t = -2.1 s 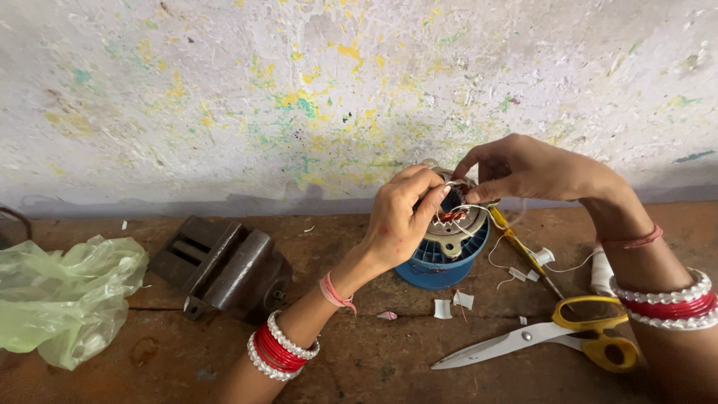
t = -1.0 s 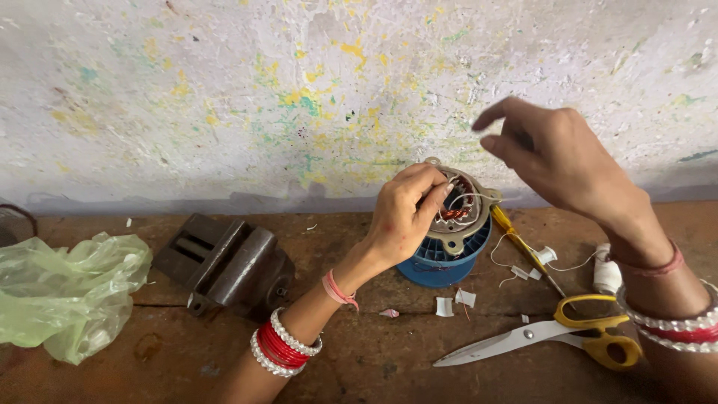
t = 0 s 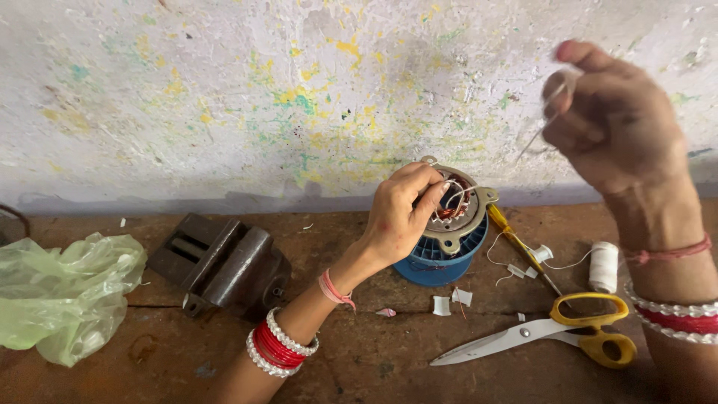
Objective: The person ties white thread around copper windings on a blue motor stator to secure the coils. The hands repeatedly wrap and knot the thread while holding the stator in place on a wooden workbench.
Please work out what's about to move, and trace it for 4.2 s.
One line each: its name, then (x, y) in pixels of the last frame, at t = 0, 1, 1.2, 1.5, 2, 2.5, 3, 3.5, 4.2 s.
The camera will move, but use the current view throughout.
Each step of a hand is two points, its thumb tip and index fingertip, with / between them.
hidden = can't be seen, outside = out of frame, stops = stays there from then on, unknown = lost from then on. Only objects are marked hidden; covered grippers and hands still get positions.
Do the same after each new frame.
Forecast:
length of white thread: (527, 148) (461, 181) (483, 190) (497, 192) (498, 174) (458, 199) (509, 151) (499, 166) (495, 176)
left hand: (443, 186)/(435, 188) (446, 189)/(440, 186) (449, 192)/(445, 191) (448, 193)/(444, 199) (472, 275)/(455, 205) (467, 241)/(453, 210) (461, 232)/(444, 210) (455, 257)/(436, 216) (458, 208)/(451, 201)
right hand: (580, 73)/(569, 80) (478, 163)/(474, 186) (479, 153)/(478, 188) (508, 133)/(514, 169) (519, 106)/(517, 142) (455, 176)/(459, 192) (513, 120)/(526, 143) (504, 99)/(512, 119) (497, 112)/(507, 150)

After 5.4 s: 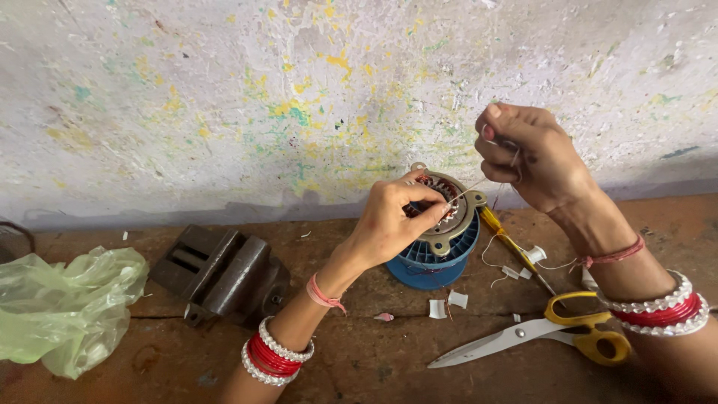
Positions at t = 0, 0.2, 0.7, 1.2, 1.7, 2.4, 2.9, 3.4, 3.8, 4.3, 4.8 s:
length of white thread: (480, 182) (482, 180) (503, 157) (495, 179) (504, 192) (494, 181) (479, 200) (478, 214) (475, 218) (476, 226) (475, 213)
left hand: (441, 206)/(442, 203) (442, 202)/(441, 202) (441, 199)/(438, 198) (438, 192)/(433, 200) (432, 188)/(429, 195) (437, 192)/(432, 196) stops
right hand: (494, 107)/(497, 141) (496, 104)/(498, 135) (504, 113)/(499, 141) (504, 162)/(502, 163) (549, 196)/(553, 189) (517, 147)/(511, 150) (530, 188)/(525, 181) (492, 210)/(485, 198) (484, 211)/(483, 204) (499, 228)/(488, 229) (478, 289)/(479, 281)

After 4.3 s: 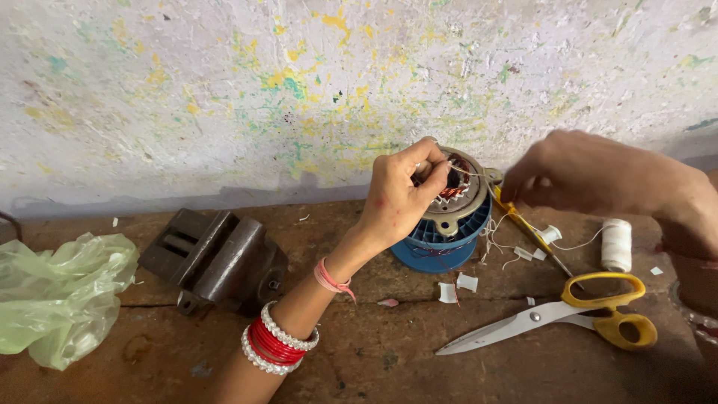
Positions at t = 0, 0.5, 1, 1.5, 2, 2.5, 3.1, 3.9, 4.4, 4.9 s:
length of white thread: (491, 202) (489, 188) (497, 222) (519, 197) (510, 188) (514, 191) (504, 185) (493, 183) (482, 204) (482, 216)
right hand: (516, 204)/(503, 206) (493, 271)/(492, 264) (528, 266)/(542, 271) (538, 164)/(531, 176) (535, 166)/(514, 149) (522, 154)/(516, 153) (528, 149)/(511, 142) (511, 176)/(504, 156) (493, 208)/(486, 193) (499, 212)/(484, 199)

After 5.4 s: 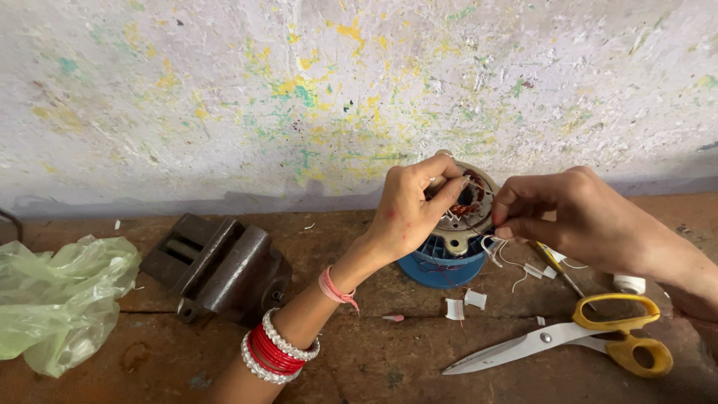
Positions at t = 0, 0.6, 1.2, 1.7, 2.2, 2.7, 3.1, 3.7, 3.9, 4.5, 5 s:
length of white thread: (491, 233) (490, 229) (485, 221) (489, 199) (484, 200) (477, 204) (468, 213) (454, 213) (451, 212) (461, 207) (473, 207)
left hand: (462, 183)/(459, 185) (461, 183)/(459, 185) (463, 184)/(464, 187) (465, 187)/(469, 185) (462, 185)/(469, 182) (465, 189)/(469, 178) (465, 183)/(474, 177) (460, 184)/(462, 177) (460, 184)/(461, 178) (463, 171)/(466, 169) (463, 164)/(461, 160)
right hand: (497, 232)/(491, 225) (497, 225)/(491, 205) (494, 218)/(499, 205) (488, 246)/(482, 233) (480, 246)/(484, 228) (486, 230)/(486, 218) (479, 233)/(477, 207) (472, 233)/(461, 197) (471, 233)/(456, 198) (470, 221)/(456, 204) (473, 206)/(465, 203)

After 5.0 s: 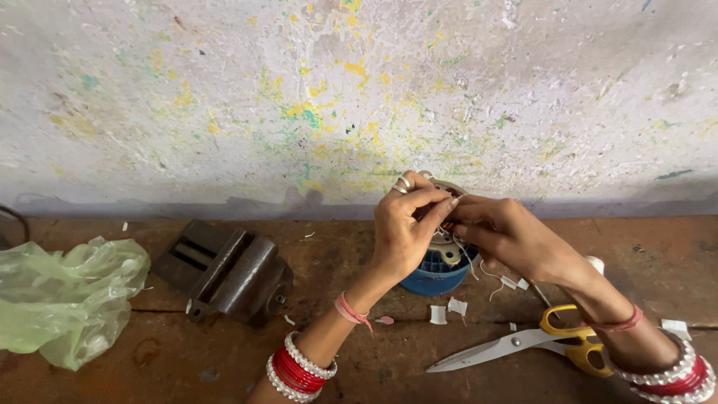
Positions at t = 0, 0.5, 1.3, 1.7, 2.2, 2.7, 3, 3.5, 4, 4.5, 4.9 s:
length of white thread: (458, 236) (459, 235) (463, 232) (462, 210) (463, 211) (473, 214) (478, 219) (479, 218) (485, 214) (501, 221) (514, 199)
right hand: (459, 234)/(451, 229) (454, 216)/(446, 210) (457, 209)/(456, 204) (460, 191)/(452, 177) (471, 197)/(473, 184) (609, 98)/(615, 91) (507, 165)/(499, 155) (505, 223)/(477, 186) (488, 221)/(481, 217) (548, 219)/(528, 226) (538, 185)/(528, 186)

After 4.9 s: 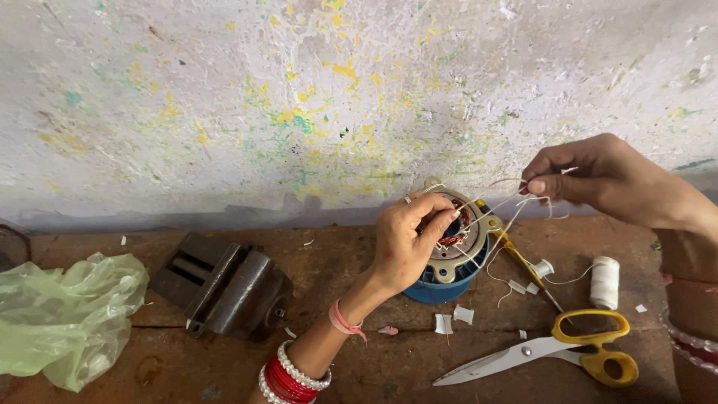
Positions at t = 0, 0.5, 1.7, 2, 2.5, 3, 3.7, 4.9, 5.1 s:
length of white thread: (512, 204) (509, 185) (459, 205) (459, 208) (504, 176) (486, 224) (479, 230) (471, 219) (449, 242)
left hand: (453, 212)/(452, 211) (454, 212)/(453, 209) (449, 206)/(452, 203) (452, 209)/(455, 202) (452, 209)/(451, 207) (457, 209)/(457, 205) (457, 212)/(459, 207) (487, 284)/(454, 229) (471, 268)/(450, 232)
right hand: (536, 190)/(526, 191) (548, 148)/(531, 156) (467, 232)/(458, 218) (467, 229)/(464, 221) (526, 161)/(521, 161) (488, 215)/(485, 207) (482, 232)/(475, 221) (469, 192)/(471, 218) (455, 249)/(470, 266)

